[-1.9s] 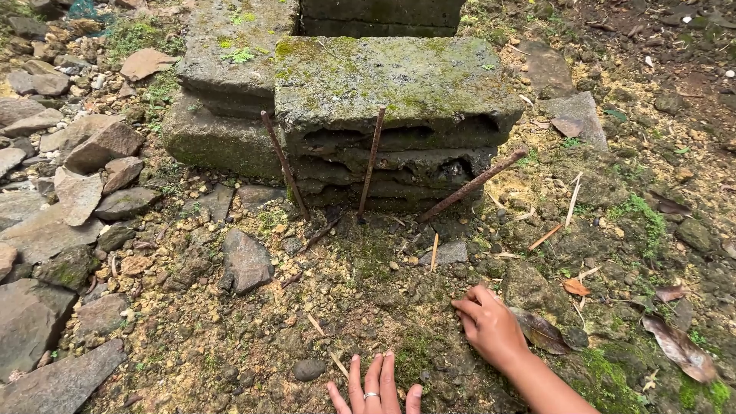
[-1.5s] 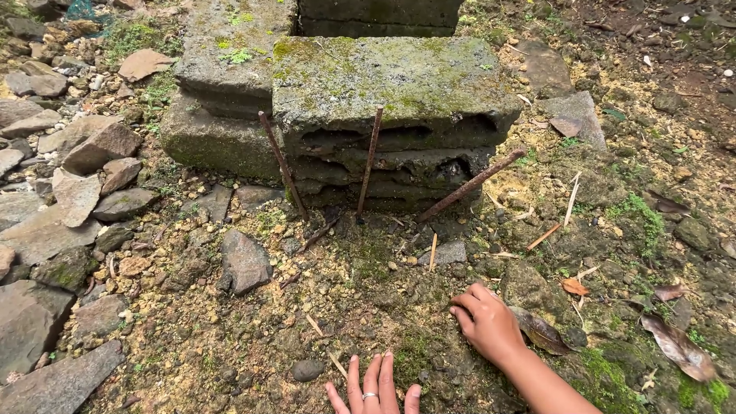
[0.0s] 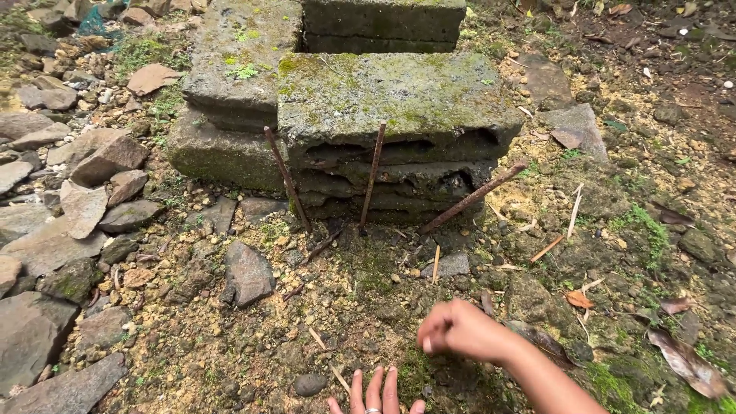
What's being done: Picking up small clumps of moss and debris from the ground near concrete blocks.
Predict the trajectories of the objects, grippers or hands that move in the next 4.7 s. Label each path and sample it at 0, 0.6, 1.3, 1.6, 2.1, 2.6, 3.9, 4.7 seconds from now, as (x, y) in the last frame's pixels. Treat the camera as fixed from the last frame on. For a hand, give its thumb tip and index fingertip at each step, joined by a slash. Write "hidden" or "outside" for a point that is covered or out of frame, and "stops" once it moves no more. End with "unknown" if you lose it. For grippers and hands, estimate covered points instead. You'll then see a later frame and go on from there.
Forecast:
clump of green moss: (413, 370) (413, 370) (392, 336) (393, 343) stops
left hand: (421, 400)/(392, 373) (419, 395)/(395, 373) (412, 411)/(388, 370) outside/(393, 388) (426, 411)/(412, 377) outside/(428, 405) outside outside
right hand: (425, 339)/(420, 340) (405, 287)/(406, 290) (419, 356)/(410, 322) (423, 381)/(417, 376) outside outside (497, 395)/(500, 389) (445, 358)/(444, 361)

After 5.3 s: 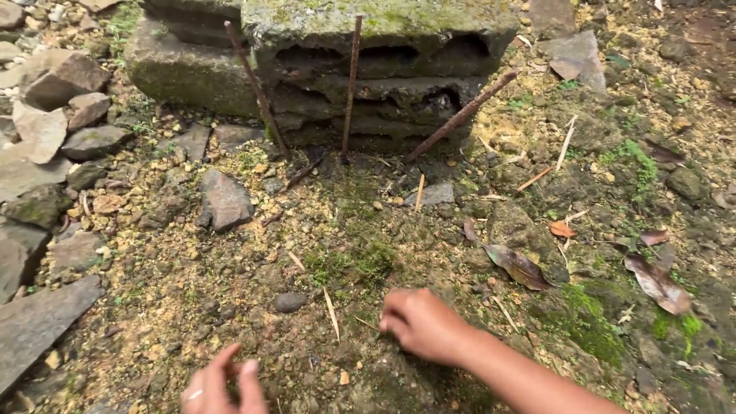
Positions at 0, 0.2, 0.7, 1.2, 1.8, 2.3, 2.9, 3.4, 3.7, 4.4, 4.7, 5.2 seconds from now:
clump of green moss: (370, 263) (370, 263) (370, 263) (370, 263) (370, 263) (370, 263) (370, 263) (370, 263) (337, 257) (364, 266) (362, 289) (320, 316)
left hand: (250, 360)/(238, 341) (232, 380)/(214, 365) (235, 400)/(226, 392) (218, 356)/(212, 345) (241, 340)/(237, 324) (230, 343)/(235, 341) (225, 339)/(213, 323) (230, 336)/(215, 319) (239, 338)/(228, 320) (254, 334)/(230, 313) (361, 325)/(351, 282) (280, 341)/(290, 304)
right hand: (383, 325)/(387, 327) (391, 327)/(380, 316) (305, 373)/(304, 359) (260, 371)/(269, 360) (249, 315)/(251, 304) (272, 271)/(257, 276) (231, 281)/(225, 272) (223, 258)/(236, 261) (299, 243)/(315, 215) (320, 294)/(307, 287) (376, 274)/(360, 242) (338, 267)/(327, 249)

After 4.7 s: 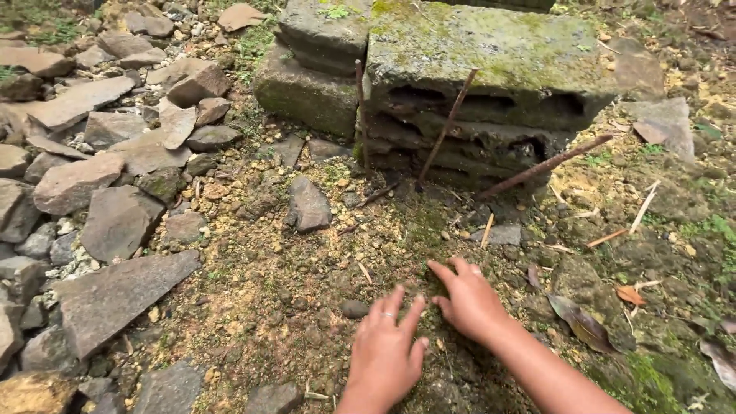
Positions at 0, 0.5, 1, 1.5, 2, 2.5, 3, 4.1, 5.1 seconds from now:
clump of green moss: (423, 308) (383, 325) (381, 322) (381, 322) (381, 322) (381, 322) (381, 322) (372, 317) (366, 310)
left hand: (420, 341)/(415, 299) (345, 339)/(357, 307) (353, 315)/(342, 289) (388, 336)/(376, 317) (371, 339)/(334, 298) (365, 331)/(327, 294) (364, 332)/(330, 299) (369, 336)/(339, 305) (375, 337)/(344, 308)
right hand: (441, 296)/(430, 263) (409, 282)/(400, 264) (413, 267)/(414, 254) (434, 251)/(437, 250) (405, 249)/(411, 257) (405, 227)/(407, 251) (402, 254)/(409, 272) (405, 296)/(393, 280) (411, 236)/(410, 237)

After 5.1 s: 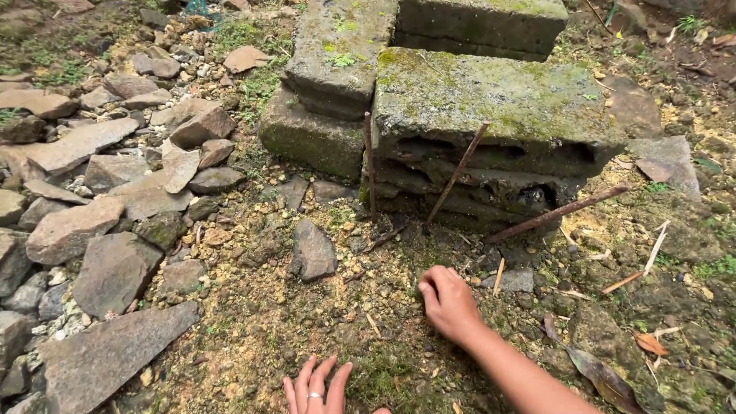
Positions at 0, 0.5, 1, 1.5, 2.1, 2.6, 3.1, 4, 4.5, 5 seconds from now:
clump of green moss: (384, 377) (384, 377) (384, 377) (384, 377) (384, 377) (404, 350) (419, 355) (420, 356) (417, 373) (413, 347)
left hand: (389, 402)/(355, 367) (391, 399)/(354, 364) (384, 397)/(354, 363) (389, 403)/(353, 363) (386, 407)/(350, 362) (347, 403)/(358, 382) (345, 409)/(342, 388) outside/(336, 401) (377, 391)/(383, 391) outside/(291, 395)
right hand: (424, 287)/(423, 287) (392, 315)/(393, 320) (451, 296)/(452, 294) (445, 293)/(450, 302) (392, 389)/(377, 344) (434, 343)/(410, 317) (403, 362)/(389, 358) (420, 366)/(409, 355) (430, 350)/(427, 329) (401, 411)/(398, 404)

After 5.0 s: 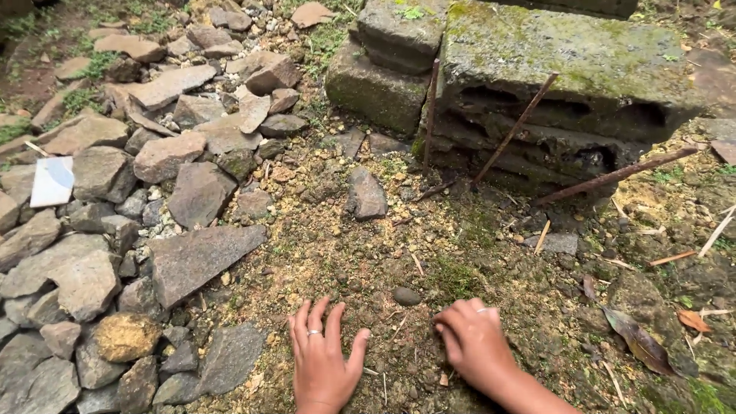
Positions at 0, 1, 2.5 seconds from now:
clump of green moss: (453, 279) (438, 307) hidden
left hand: (364, 330)/(341, 305) (367, 333)/(342, 307) (367, 325)/(359, 317)
right hand: (437, 330)/(434, 325) (435, 305)/(432, 303) (280, 249)/(285, 243)

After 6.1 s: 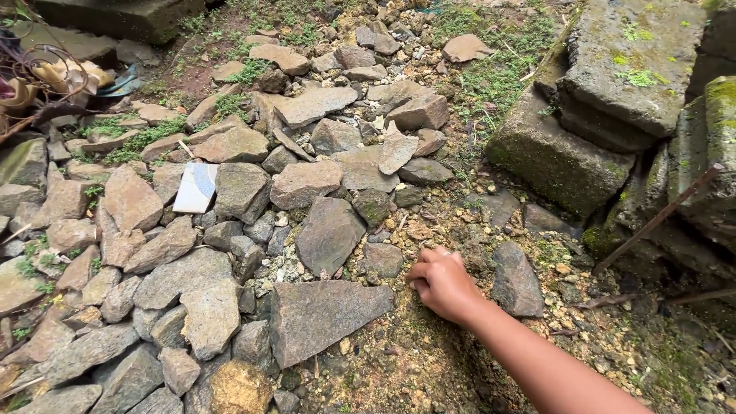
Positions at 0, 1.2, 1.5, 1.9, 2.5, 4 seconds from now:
right hand: (410, 282)/(408, 283) (553, 342)/(532, 332) outside outside outside outside

